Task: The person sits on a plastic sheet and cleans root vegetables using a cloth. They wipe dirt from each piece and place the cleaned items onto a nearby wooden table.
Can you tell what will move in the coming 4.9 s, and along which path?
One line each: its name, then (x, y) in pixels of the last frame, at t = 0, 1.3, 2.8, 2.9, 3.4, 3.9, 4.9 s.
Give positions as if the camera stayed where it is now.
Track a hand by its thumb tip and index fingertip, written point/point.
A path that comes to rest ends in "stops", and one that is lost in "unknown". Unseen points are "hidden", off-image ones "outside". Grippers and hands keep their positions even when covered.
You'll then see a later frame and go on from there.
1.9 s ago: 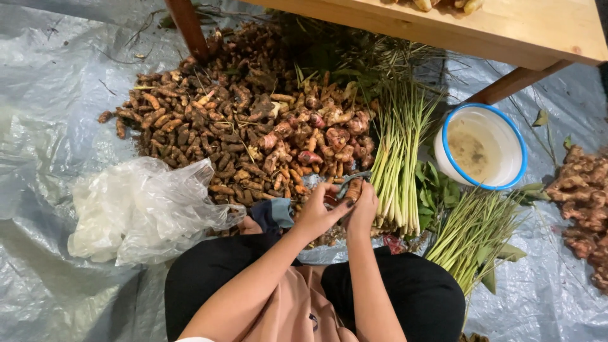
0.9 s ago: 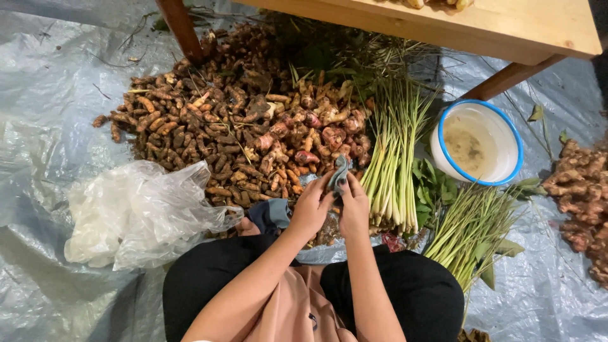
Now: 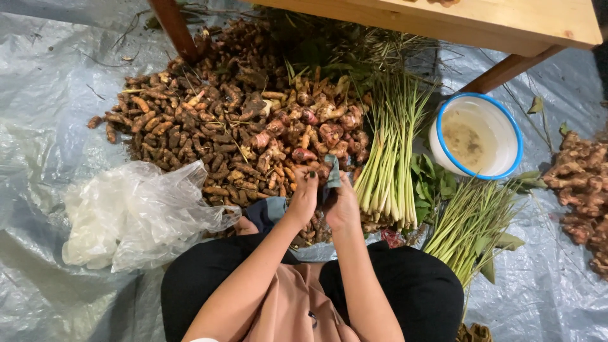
blue-grey wiping cloth: (331, 179) (354, 176) (341, 190) (342, 187) (328, 171) (343, 189) (328, 188)
small reddish-brown root: (320, 177) (322, 178) (313, 168) (313, 168) (316, 185) (332, 185) (324, 181)
left hand: (310, 173)/(316, 173) (312, 166)/(308, 167) (305, 159)/(302, 171) (306, 161)/(303, 174) (316, 172)/(321, 182) (330, 191)/(330, 180) (328, 188)/(318, 192)
right hand: (333, 174)/(332, 173) (351, 171)/(364, 164) (350, 177)/(342, 179) (358, 181)/(351, 182) (325, 173)/(330, 165) (344, 173)/(336, 186) (331, 182)/(333, 180)

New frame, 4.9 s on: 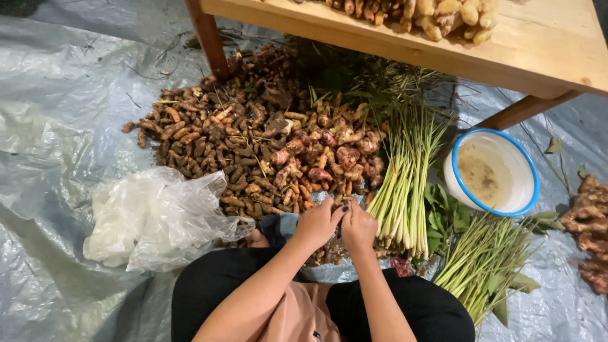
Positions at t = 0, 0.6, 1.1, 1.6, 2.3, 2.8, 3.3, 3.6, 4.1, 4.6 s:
blue-grey wiping cloth: (342, 211) (359, 192) (330, 179) (321, 42) outside (354, 105) (365, 223) (372, 219) (369, 228) (366, 210)
small reddish-brown root: (339, 203) (335, 194) (319, 163) (312, 6) outside outside outside outside outside hidden
knobbly pinkish galangal root: (284, 154) (284, 154) (284, 154) (284, 154) (284, 154) (284, 154) (280, 156) (285, 152) (317, 156) (346, 199)
left hand: (344, 210)/(333, 213) (330, 197)/(329, 209) (310, 161)/(311, 170) (272, 129)/(276, 125) (281, 134)/(285, 132) (269, 138)/(277, 142) (272, 163)/(269, 153) (285, 161)/(279, 148) (313, 168)/(311, 165) (354, 218)/(345, 209)
right hand: (345, 205)/(348, 203) (374, 185)/(365, 188) (330, 163)/(330, 159) (321, 20)/(327, 18) outside (370, 100)/(368, 102) (370, 221)/(373, 223) (378, 217)/(378, 216) (373, 216)/(384, 215) (360, 213)/(357, 209)

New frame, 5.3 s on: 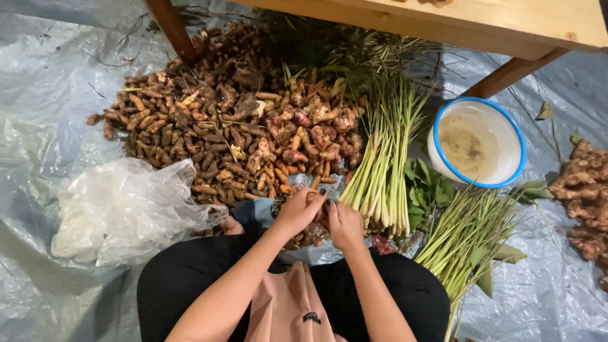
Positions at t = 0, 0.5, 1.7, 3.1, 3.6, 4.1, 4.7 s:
blue-grey wiping cloth: (330, 201) (331, 197) (334, 202) (352, 201) (349, 197) (322, 205) (333, 215)
knobbly pinkish galangal root: (317, 207) (319, 210) (324, 200) (311, 192) (313, 188) (319, 201) (326, 217)
left hand: (328, 195)/(320, 195) (302, 186)/(305, 194) (317, 190)/(313, 183) (314, 189)/(309, 185) (323, 209)/(312, 193) (335, 216)/(329, 202) (342, 237)/(332, 229)
right hand: (329, 204)/(332, 218) (340, 195)/(335, 193) (339, 209)/(334, 211) (363, 198)/(359, 198) (364, 190)/(360, 190) (349, 202)/(330, 186) (338, 202)/(328, 204)

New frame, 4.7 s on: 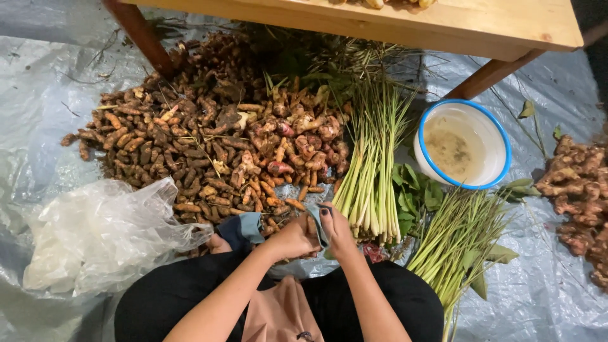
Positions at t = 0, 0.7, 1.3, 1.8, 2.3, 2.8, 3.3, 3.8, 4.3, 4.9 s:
blue-grey wiping cloth: (319, 224) (331, 209) (342, 203) (325, 206) (347, 206) (336, 206) (311, 203) (314, 209) (318, 228) (333, 209)
knobbly pinkish galangal root: (310, 229) (319, 218) (310, 204) (307, 218) (313, 215) (301, 203) (297, 191) (301, 206) (309, 214) (309, 205)
left hand: (328, 248)/(318, 239) (326, 239)/(315, 217) (314, 210)/(309, 204) (297, 192)/(319, 216) (301, 198)/(319, 223) (293, 191)/(291, 202) (297, 189)/(290, 191) (301, 191)/(301, 198) (317, 209)/(305, 220) (282, 189)/(282, 187)
right hand: (323, 211)/(314, 212) (337, 203)/(331, 207) (369, 191)/(349, 183) (334, 193)/(326, 192) (350, 198)/(344, 202) (338, 202)/(340, 196) (308, 212)/(317, 188) (311, 213)/(314, 201) (316, 211)/(311, 224) (342, 200)/(332, 197)

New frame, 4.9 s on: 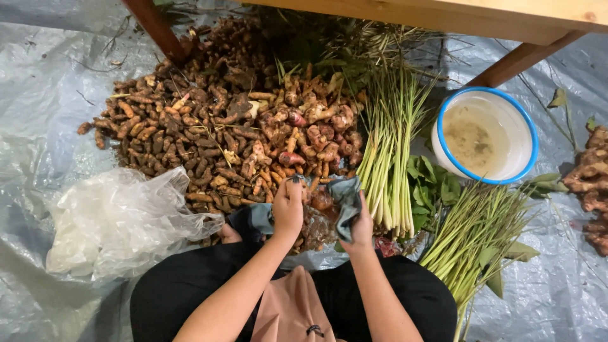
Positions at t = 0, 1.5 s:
blue-grey wiping cloth: (346, 204) (335, 231)
knobbly pinkish galangal root: (320, 199) (325, 213)
left hand: (293, 183)/(293, 182) (331, 218)/(317, 218)
right hand: (355, 195)/(344, 192) (334, 209)/(322, 211)

